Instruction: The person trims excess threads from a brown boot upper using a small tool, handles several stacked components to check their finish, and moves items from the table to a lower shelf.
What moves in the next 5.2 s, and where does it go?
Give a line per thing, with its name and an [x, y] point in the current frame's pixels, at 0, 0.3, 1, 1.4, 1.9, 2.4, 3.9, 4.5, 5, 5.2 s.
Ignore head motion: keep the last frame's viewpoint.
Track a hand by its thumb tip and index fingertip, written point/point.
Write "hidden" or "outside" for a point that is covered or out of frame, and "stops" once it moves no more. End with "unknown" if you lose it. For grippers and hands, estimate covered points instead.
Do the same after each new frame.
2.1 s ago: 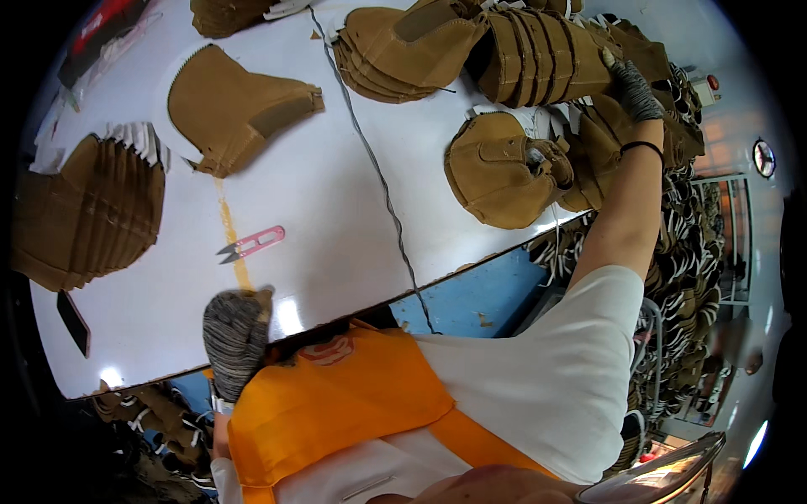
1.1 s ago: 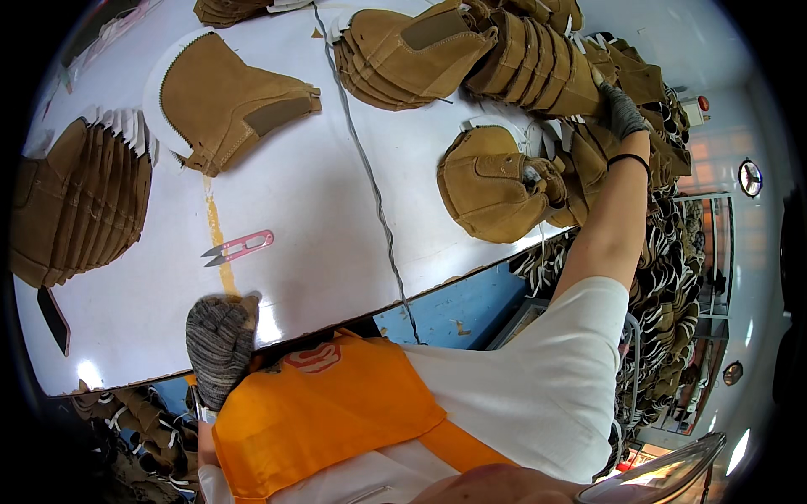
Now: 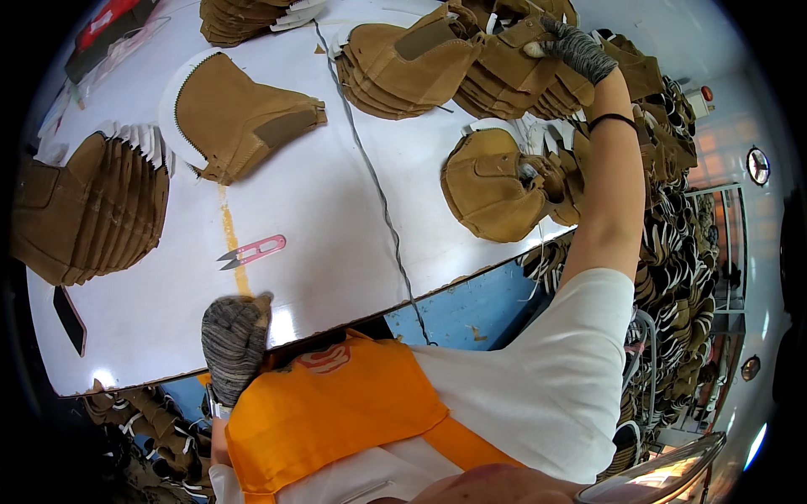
pink thread snips: [253, 252] [253, 252] [253, 252] [245, 241] [258, 236] [284, 203] [273, 249] stops
brown boot upper with white toe edge: [236, 115] [236, 115] [236, 115] [236, 115] [236, 115] [236, 115] [259, 113] [250, 147] [323, 73] [285, 126]
left hand: [262, 314]/[266, 298] [264, 316]/[265, 299] [270, 325]/[271, 308] [268, 328]/[275, 312] [266, 334]/[274, 318] [271, 337]/[273, 317] [217, 170]/[221, 157] [190, 172]/[209, 162] [202, 166]/[194, 152] [196, 197]/[227, 170]
right hand: [537, 51]/[542, 21] [523, 52]/[532, 17] [327, 246]/[319, 210] [260, 245]/[267, 225] [266, 244]/[271, 238] [288, 209]/[298, 196] [296, 139]/[319, 132] [298, 156]/[320, 156] [398, 161]/[426, 141] [311, 223]/[334, 222]

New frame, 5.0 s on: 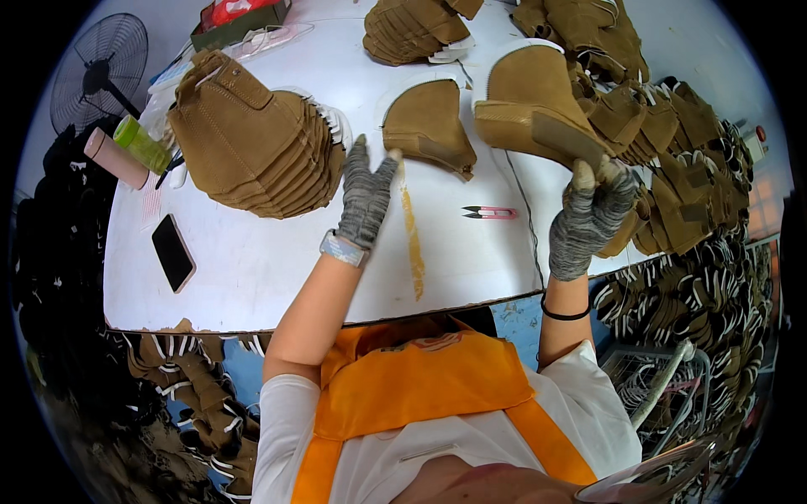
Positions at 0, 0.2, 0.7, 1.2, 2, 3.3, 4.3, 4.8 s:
brown boot upper with white toe edge: [535, 108] [502, 134] [472, 145] [445, 132] [426, 133] [407, 115] [410, 125] [408, 122]
small flat brown leather piece: hidden hidden hidden hidden hidden [525, 170] [601, 166] [655, 229]
left hand: [392, 151]/[376, 140] [418, 165]/[428, 157] [427, 171]/[442, 171] [450, 207]/[431, 145] [401, 191]/[409, 132] [392, 163]/[377, 115] [390, 158]/[382, 120] [382, 160]/[380, 127]
right hand: [581, 168]/[593, 160] [535, 192]/[554, 192] [478, 220]/[482, 222] [497, 222]/[509, 196] [520, 206]/[530, 186] [509, 192]/[508, 182] [639, 192]/[615, 174] [683, 249]/[673, 236]

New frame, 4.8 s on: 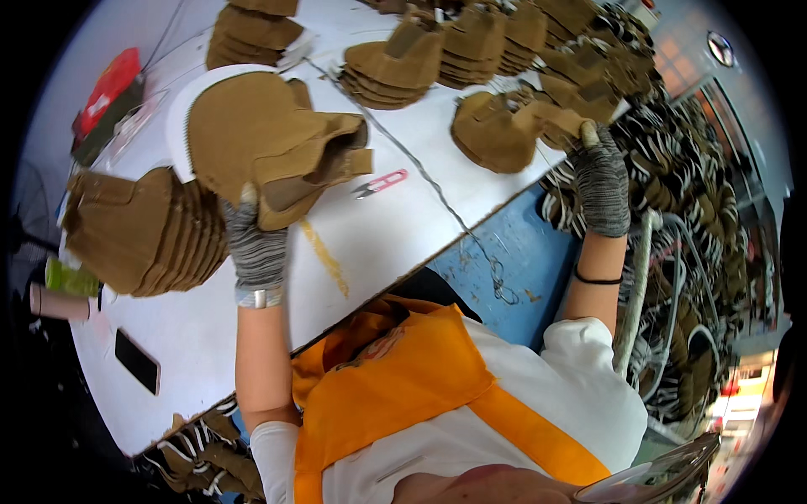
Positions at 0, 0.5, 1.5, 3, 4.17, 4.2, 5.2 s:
brown boot upper with white toe edge: [262, 141] [266, 140] [275, 161] [258, 167] [276, 172] [277, 169] [282, 165]
small flat brown leather piece: [552, 121] [580, 198] hidden hidden hidden hidden hidden
left hand: [248, 189]/[239, 159] [236, 193]/[250, 168] [248, 182]/[265, 159] [226, 196]/[247, 169] [224, 181]/[251, 148] stops
right hand: [591, 127]/[576, 120] [605, 191]/[594, 189] [298, 238]/[302, 115] [306, 211]/[305, 147] [337, 160]/[330, 142] [338, 154]/[333, 134] [363, 134]/[367, 107]

